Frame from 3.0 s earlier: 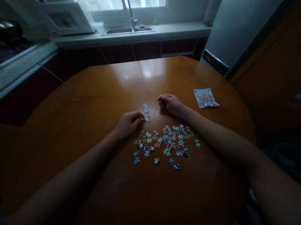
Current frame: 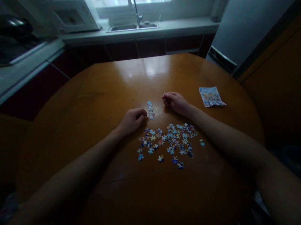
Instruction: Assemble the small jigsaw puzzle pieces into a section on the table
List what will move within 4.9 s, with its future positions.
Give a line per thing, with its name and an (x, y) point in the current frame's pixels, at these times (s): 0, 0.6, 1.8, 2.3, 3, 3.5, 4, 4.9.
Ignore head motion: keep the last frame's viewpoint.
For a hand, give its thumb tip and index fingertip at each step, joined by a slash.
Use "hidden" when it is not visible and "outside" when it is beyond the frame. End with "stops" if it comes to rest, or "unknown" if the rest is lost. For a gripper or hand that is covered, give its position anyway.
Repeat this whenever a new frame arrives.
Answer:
left hand: (143, 116)/(146, 118) (140, 118)/(142, 122) stops

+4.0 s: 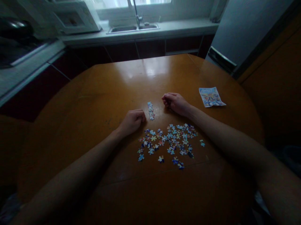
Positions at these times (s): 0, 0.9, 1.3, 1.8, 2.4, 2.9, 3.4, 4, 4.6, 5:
right hand: (164, 95)/(164, 99) (163, 95)/(164, 99) (164, 95)/(164, 99) (164, 95)/(164, 99) (163, 96)/(165, 99) (160, 101)/(161, 105) (155, 114)/(154, 115) stops

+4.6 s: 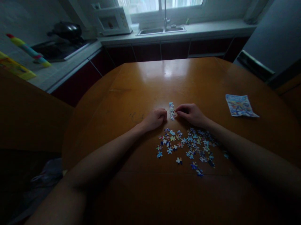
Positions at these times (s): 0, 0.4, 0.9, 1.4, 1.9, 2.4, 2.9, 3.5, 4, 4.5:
left hand: (162, 118)/(164, 122) (162, 117)/(164, 121) (160, 114)/(163, 118) (160, 114)/(164, 118) (161, 115)/(164, 119) (160, 115)/(163, 119) (161, 116)/(164, 120) (162, 119)/(166, 124) (166, 127)/(172, 132) (174, 128)/(177, 128)
right hand: (177, 113)/(175, 114) (177, 114)/(175, 115) (168, 136)/(164, 139) (168, 135)/(166, 137) (172, 119)/(171, 122) (185, 109)/(183, 103) stops

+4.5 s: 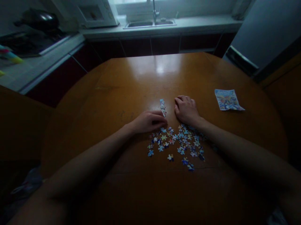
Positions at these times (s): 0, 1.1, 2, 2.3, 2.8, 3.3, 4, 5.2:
pale blue and lilac jigsaw piece: (171, 130) (163, 112) (163, 111) (162, 115) (162, 117) stops
left hand: (165, 125)/(168, 125) (163, 113)/(162, 113) (160, 110)/(162, 109) (161, 114)/(162, 114) (161, 115)/(163, 118) (159, 117)/(163, 120) (159, 116)/(162, 120) (163, 121)/(157, 121)
right hand: (176, 105)/(174, 101) (172, 105)/(168, 104) (166, 115)/(165, 117) (166, 118)/(165, 121) (166, 120)/(165, 122) (165, 119)/(166, 123) (167, 118)/(168, 123) (168, 120)/(164, 115)

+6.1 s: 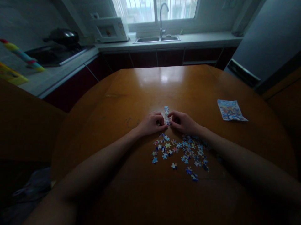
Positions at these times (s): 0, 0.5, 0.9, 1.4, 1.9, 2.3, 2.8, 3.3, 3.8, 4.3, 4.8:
dark blue jigsaw piece: (189, 171) (189, 171) (189, 171) (189, 171) (190, 172) (189, 171) (187, 172) (185, 174) (173, 125) (167, 119) (167, 121)
left hand: (167, 126)/(162, 127) (167, 126)/(162, 127) (167, 126)/(162, 126) (167, 123)/(161, 126) (191, 181)/(194, 170) (189, 173)/(196, 168) (188, 175)/(189, 169) (185, 170)/(186, 168) (173, 125)/(173, 123) (168, 119)/(164, 119) (168, 120)/(167, 123)
right hand: (171, 123)/(168, 119) (177, 112)/(174, 110) (176, 113)/(174, 111) (175, 114)/(173, 114) (175, 114)/(172, 114) (175, 113)/(173, 114) (175, 114)/(173, 114) (175, 114)/(173, 114) (175, 114)/(173, 115) (169, 123)/(169, 123) (170, 126)/(169, 128)

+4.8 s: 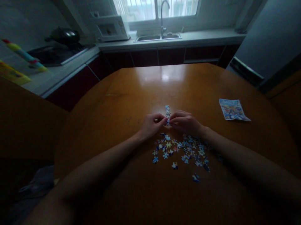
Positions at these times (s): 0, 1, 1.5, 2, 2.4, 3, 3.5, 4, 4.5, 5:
left hand: (168, 119)/(167, 122) (163, 124)/(168, 124) (164, 118)/(166, 113) (163, 120)/(167, 113) (164, 118)/(167, 112) (165, 122)/(167, 121) (168, 124)/(168, 124) (169, 124)/(168, 124) (169, 124)/(169, 124) (164, 119)/(167, 116)
right hand: (171, 125)/(170, 128) (172, 129)/(171, 131) (172, 123)/(174, 125) (170, 130)/(176, 129) (170, 129)/(176, 128) (172, 125)/(176, 127) (172, 125)/(174, 126) (171, 126)/(173, 129) (170, 125)/(173, 129) (173, 118)/(172, 119)

